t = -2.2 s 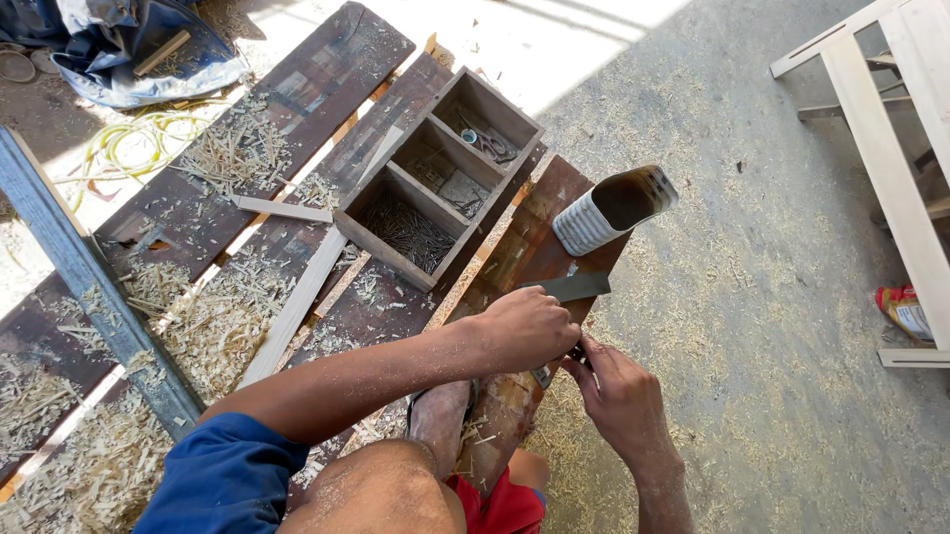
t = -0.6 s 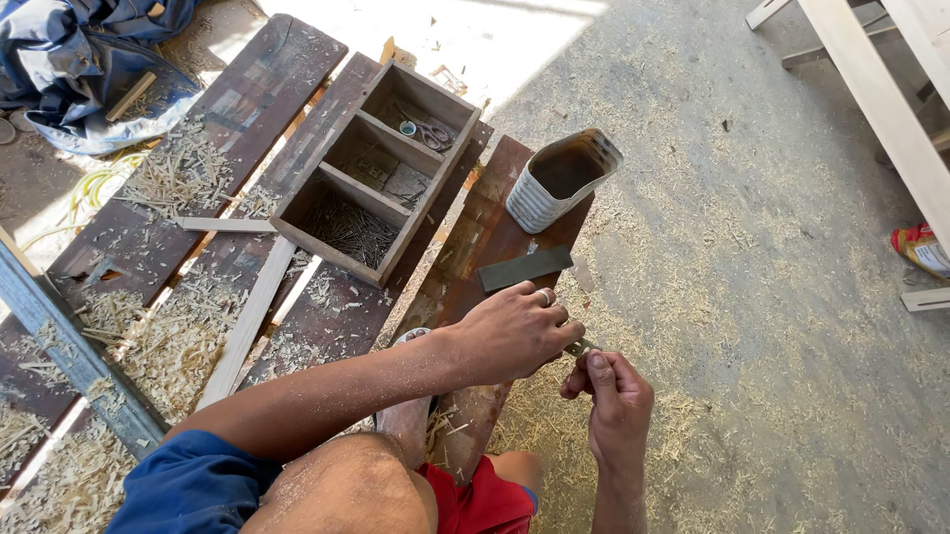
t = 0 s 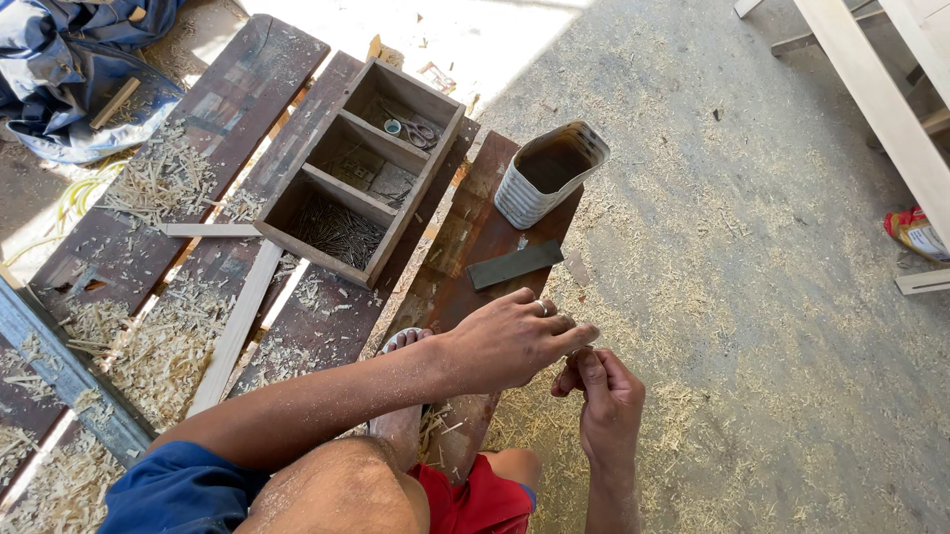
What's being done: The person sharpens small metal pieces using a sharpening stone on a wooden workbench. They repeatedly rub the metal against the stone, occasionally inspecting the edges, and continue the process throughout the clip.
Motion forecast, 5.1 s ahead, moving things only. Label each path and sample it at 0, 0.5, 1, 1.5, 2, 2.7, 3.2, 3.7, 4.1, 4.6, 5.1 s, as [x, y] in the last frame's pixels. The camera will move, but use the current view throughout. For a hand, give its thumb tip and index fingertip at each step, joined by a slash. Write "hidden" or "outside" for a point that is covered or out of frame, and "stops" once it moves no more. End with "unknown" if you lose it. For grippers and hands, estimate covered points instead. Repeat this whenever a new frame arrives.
slotted metal planer blade: [582, 349] [580, 353] [584, 349] [587, 352] [586, 352] [586, 348] [576, 307] [521, 305] [508, 290] [502, 293] [495, 306]
left hand: [547, 356]/[591, 326] [545, 363]/[593, 327] [549, 364]/[589, 328] [545, 362]/[594, 337] [561, 360]/[595, 334] [566, 362]/[590, 326] [562, 302]/[579, 262] [550, 216]/[551, 215] [579, 229]/[551, 248] [488, 295]/[489, 293] [471, 298]/[470, 294]
right hand: [589, 355]/[567, 361] [590, 355]/[568, 358] [610, 364]/[569, 332] [605, 360]/[565, 330] [605, 360]/[577, 342] [607, 357]/[577, 343] [599, 309]/[587, 306] [548, 301]/[539, 303] [533, 283]/[525, 279] [513, 287]/[505, 287] [512, 294]/[510, 291]

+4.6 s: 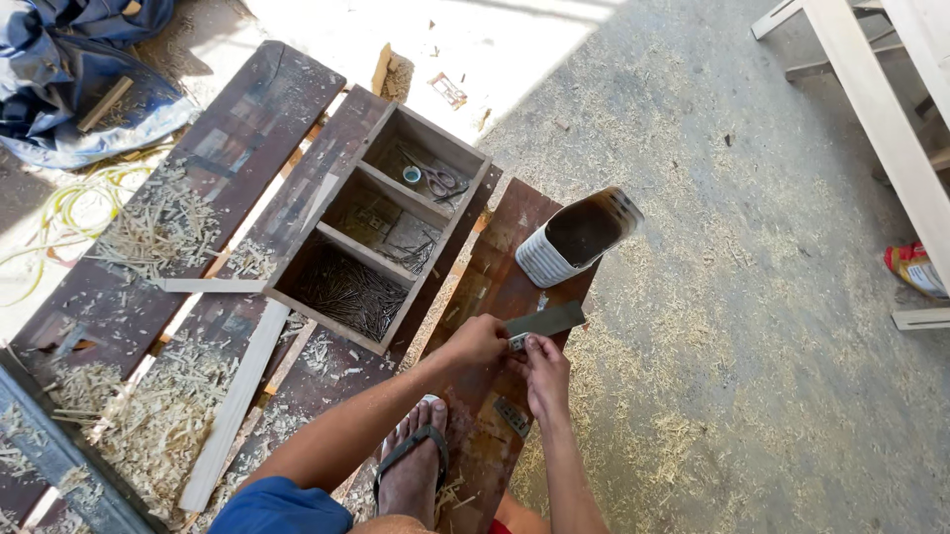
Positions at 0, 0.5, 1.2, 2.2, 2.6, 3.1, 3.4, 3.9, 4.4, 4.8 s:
slotted metal planer blade: [520, 341] [509, 349] [513, 332] [525, 317] [533, 300] [545, 316] [551, 310] [523, 324] [515, 329] [535, 312]
left hand: [505, 341]/[505, 337] [487, 343]/[485, 337] [493, 343]/[490, 319] [486, 331]/[489, 324] [489, 323]/[492, 314] [492, 327]/[496, 320] [498, 325]/[503, 319] [497, 318]/[504, 313] stops
right hand: [532, 336]/[522, 334] [528, 339]/[525, 334] [506, 342]/[518, 326] [500, 337]/[520, 317] [506, 327]/[525, 305] [525, 330]/[545, 311] [529, 328]/[548, 307] [517, 337]/[530, 312] [505, 345]/[518, 311] [523, 329]/[536, 301]

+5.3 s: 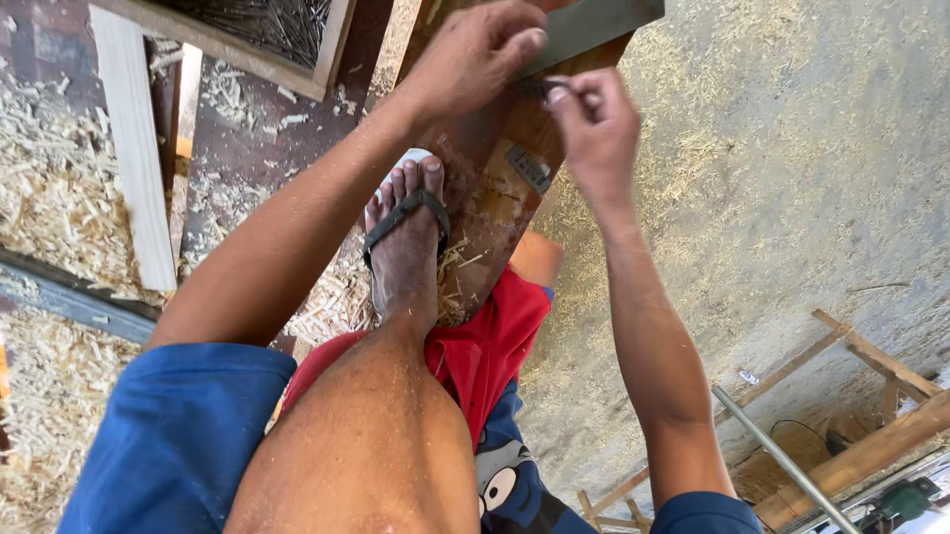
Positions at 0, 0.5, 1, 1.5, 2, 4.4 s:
slotted metal planer blade: [549, 88] [551, 96] [553, 94] [556, 53] [546, 62] hidden
left hand: [535, 44]/[536, 31] [555, 87]/[561, 82] [522, 117]/[571, 81] [501, 43]/[493, 32] [513, 60]/[513, 50] unknown
right hand: [562, 99]/[565, 97] [531, 135]/[568, 105] [521, 139]/[558, 110] [545, 94]/[558, 65] [530, 109]/[537, 82] unknown

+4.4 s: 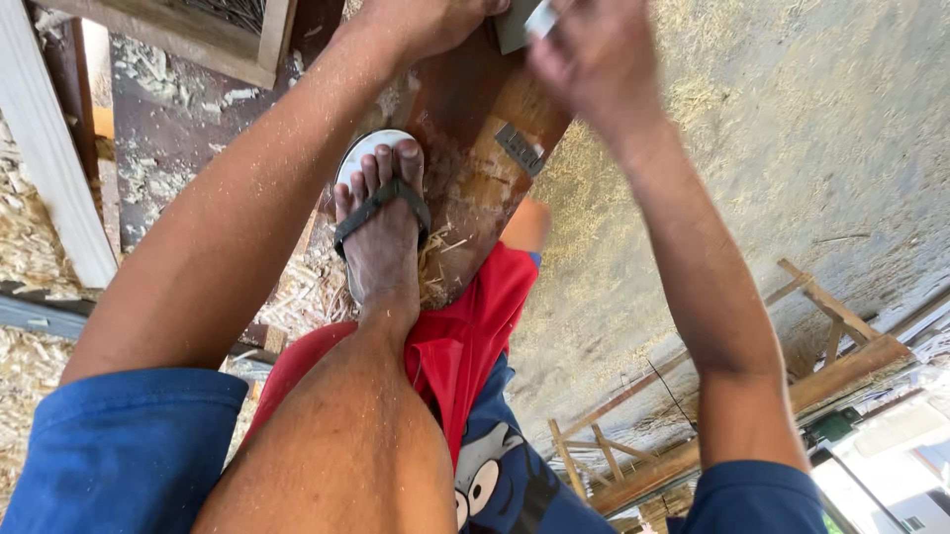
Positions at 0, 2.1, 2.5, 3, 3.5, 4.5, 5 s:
slotted metal planer blade: hidden outside [526, 32] [596, 143] [669, 259] [666, 291] [577, 229]

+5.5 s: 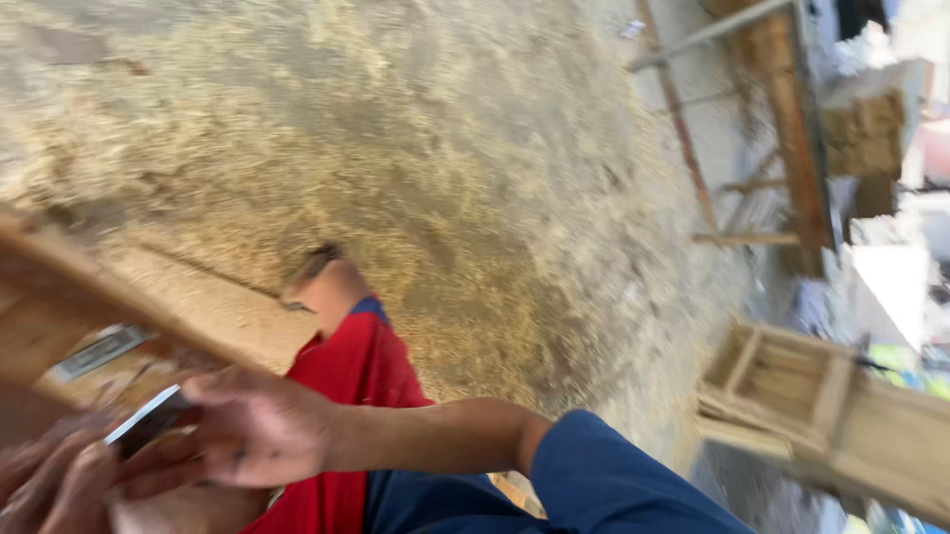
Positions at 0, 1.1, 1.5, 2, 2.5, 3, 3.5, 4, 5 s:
slotted metal planer blade: [145, 421] [172, 483] [155, 522] [166, 515] [134, 513] [130, 533] outside outside outside
right hand: [202, 379]/[156, 413] [246, 442]/[234, 421] [220, 498]/[200, 472] [231, 479]/[212, 461] [186, 477]/[117, 485] outside outside outside outside/[142, 519]

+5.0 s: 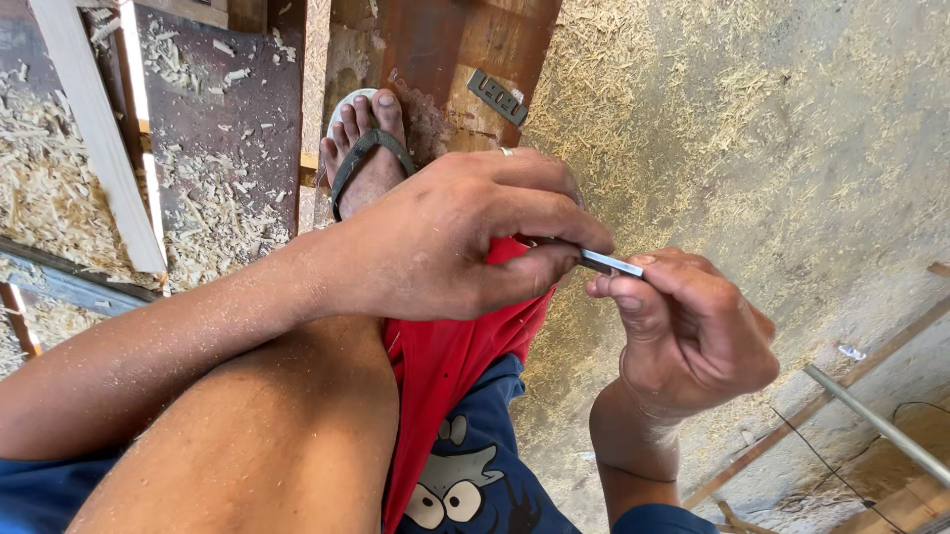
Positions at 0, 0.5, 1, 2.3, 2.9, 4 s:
slotted metal planer blade: [585, 257] [579, 250] [561, 253] [452, 119] [462, 53] hidden
left hand: [554, 267]/[600, 240] [552, 263]/[589, 241] [525, 269]/[592, 242] [404, 132]/[422, 93] [409, 91]/outside outside
right hand: [629, 283]/[646, 269] [633, 269]/[648, 256] [587, 268]/[599, 248] [497, 126]/[486, 138] [497, 64]/[484, 80] outside

